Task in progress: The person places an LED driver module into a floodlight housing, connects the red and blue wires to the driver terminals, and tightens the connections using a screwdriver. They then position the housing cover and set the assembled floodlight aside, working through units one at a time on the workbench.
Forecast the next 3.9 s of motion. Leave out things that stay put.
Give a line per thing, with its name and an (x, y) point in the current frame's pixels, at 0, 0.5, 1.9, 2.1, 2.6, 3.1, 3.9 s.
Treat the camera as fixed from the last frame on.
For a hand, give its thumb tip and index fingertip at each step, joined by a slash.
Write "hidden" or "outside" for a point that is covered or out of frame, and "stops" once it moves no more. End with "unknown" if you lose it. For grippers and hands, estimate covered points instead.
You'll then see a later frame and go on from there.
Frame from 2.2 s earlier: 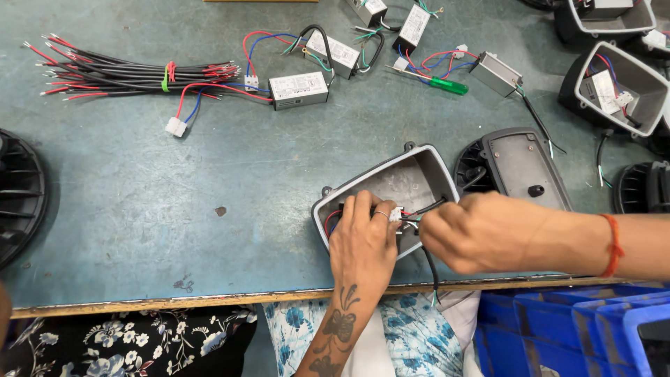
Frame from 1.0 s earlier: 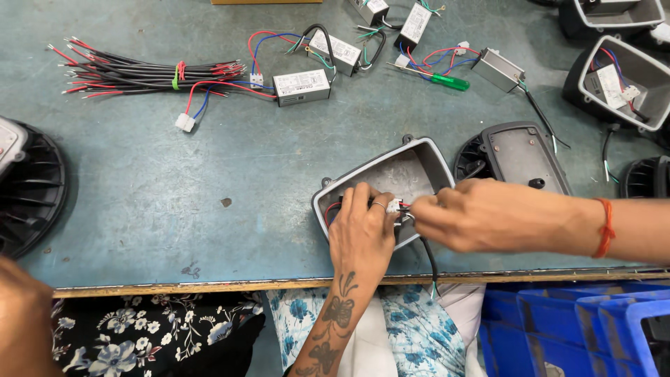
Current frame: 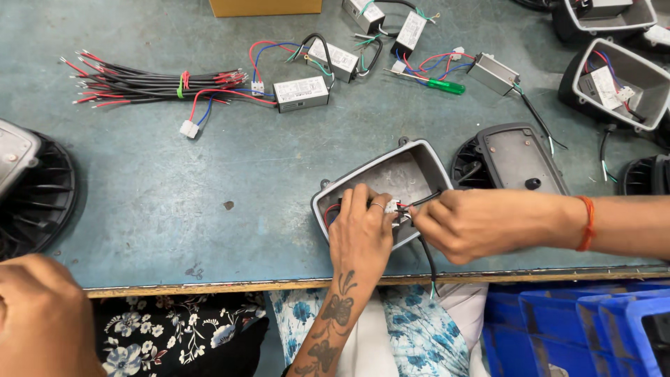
red-handled screwdriver: hidden (411, 202) hidden hidden hidden (407, 202) (398, 188)
right hand: (456, 225)/(434, 203) (443, 216)/(419, 203) (449, 213)/(422, 195) (447, 212)/(446, 197) (436, 211)/(430, 201) (437, 205)/(417, 188) (441, 215)/(427, 197)

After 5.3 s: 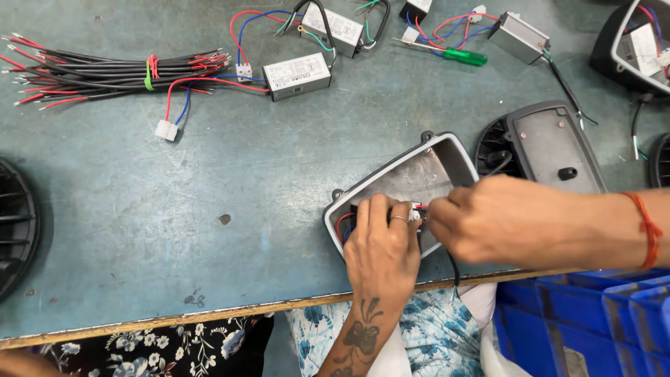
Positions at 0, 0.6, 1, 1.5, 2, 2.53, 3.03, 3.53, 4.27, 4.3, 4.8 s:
gray floodlight housing with wired driver: (402, 197) (410, 202) (422, 204) (426, 195) (431, 197) (431, 193) (428, 190) (435, 184) stops
red-handled screwdriver: hidden (490, 178) (517, 167) (484, 99) (429, 115) stops
left hand: (415, 222)/(407, 207) (420, 227)/(414, 210) (433, 222)/(427, 205) (439, 208)/(426, 194) (442, 209)/(433, 193) (441, 207)/(431, 192) (430, 208)/(421, 190) outside outside outside outside
right hand: (469, 236)/(454, 221) (482, 185)/(472, 169) (493, 172)/(483, 151) (504, 111)/(485, 94) (511, 186)/(499, 166) (502, 184)/(498, 166) (495, 180)/(486, 159) (493, 168)/(487, 149) stops

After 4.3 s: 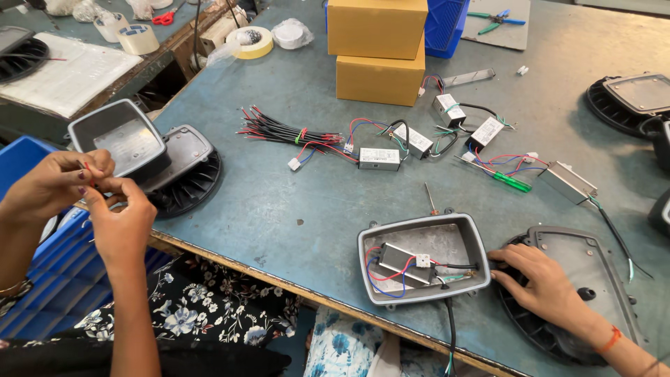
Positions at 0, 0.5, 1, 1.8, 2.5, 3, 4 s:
left hand: (81, 189)/(92, 184) (86, 181)/(81, 176) (271, 297)/(271, 297) (324, 257)/(321, 277) (330, 251)/(325, 274) (328, 252)/(321, 272) (348, 254)/(335, 229)
right hand: (493, 276)/(492, 257) (498, 277)/(494, 256) (498, 275)/(495, 256) (496, 274)/(495, 254) (499, 258)/(499, 243) unknown

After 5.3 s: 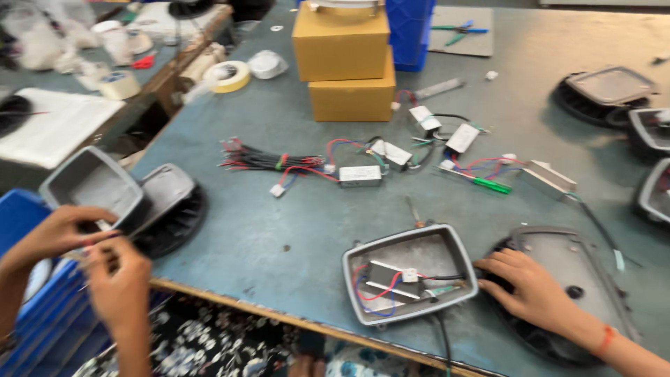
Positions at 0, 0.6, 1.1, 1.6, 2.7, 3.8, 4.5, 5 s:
gray floodlight housing with wired driver: (410, 274) (410, 274) (410, 274) (410, 274) (410, 274) (399, 281) (406, 275) (406, 275)
black cable gland nut: (575, 292) (575, 292) (575, 292) (575, 292) (575, 292) (575, 292) (566, 300) (546, 319)
left hand: (148, 264)/(147, 262) (96, 241)/(98, 255) (104, 238)/(105, 252) (367, 354)/(367, 345) (418, 286)/(413, 268) (413, 319)/(420, 309) (424, 364)/(443, 345) outside
right hand: (481, 285)/(476, 265) (483, 286)/(479, 266) (482, 285)/(478, 267) (481, 286)/(478, 266) (483, 282)/(477, 266) (441, 370)/(454, 364) (543, 311)/(545, 287) (561, 318)/(553, 306)

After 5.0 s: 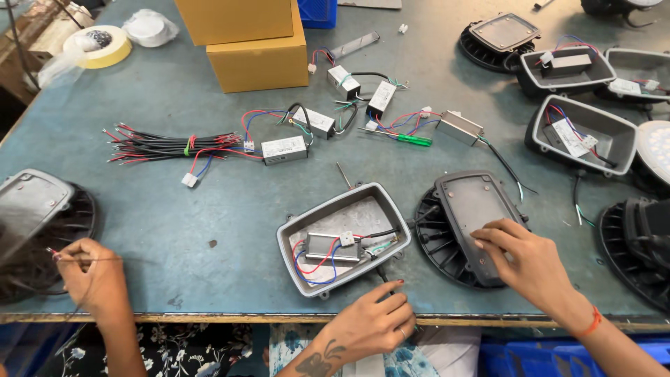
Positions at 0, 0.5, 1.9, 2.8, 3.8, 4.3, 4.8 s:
black cable gland nut: (470, 250) (455, 270) (441, 269) (442, 264) (440, 260) (436, 272) (438, 280)
left hand: (399, 332)/(404, 320) (421, 318)/(428, 307) (422, 276)/(427, 271) (423, 280)/(432, 270) (422, 277)/(428, 268) (418, 284)/(423, 277) (415, 285)/(423, 279)
right hand: (481, 246)/(475, 236) (461, 280)/(453, 269) (451, 290)/(446, 267) (453, 277)/(444, 262) (454, 272)/(442, 261) (446, 285)/(440, 265) (449, 288)/(437, 276)

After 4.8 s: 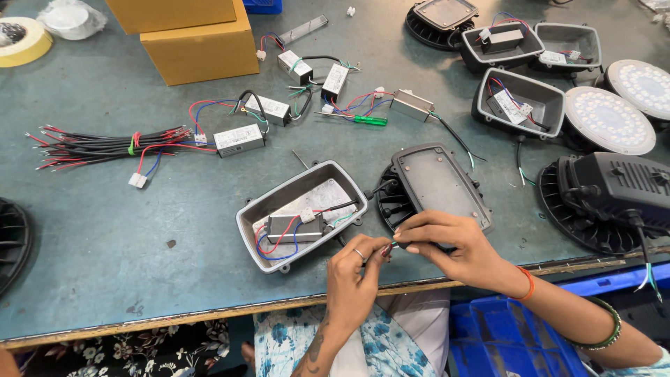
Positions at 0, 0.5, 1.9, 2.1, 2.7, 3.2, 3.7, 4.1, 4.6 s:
black cable gland nut: (403, 244) (403, 236) (391, 256) (385, 256) (358, 255) (367, 233) stops
left hand: (382, 250)/(388, 243) (379, 243)/(383, 239) (369, 267)/(376, 241) (328, 266)/(328, 236) (320, 259)/(317, 240) (336, 252)/(329, 238) (259, 224)/(232, 200) (269, 230)/(266, 207) (267, 232)/(266, 211)
right hand: (412, 248)/(400, 238) (409, 243)/(402, 227) (393, 266)/(389, 252) (388, 267)/(384, 252) (361, 274)/(355, 244) (367, 242)/(371, 225) (367, 243)/(372, 230) (367, 234)/(363, 244) (362, 239)/(367, 228)

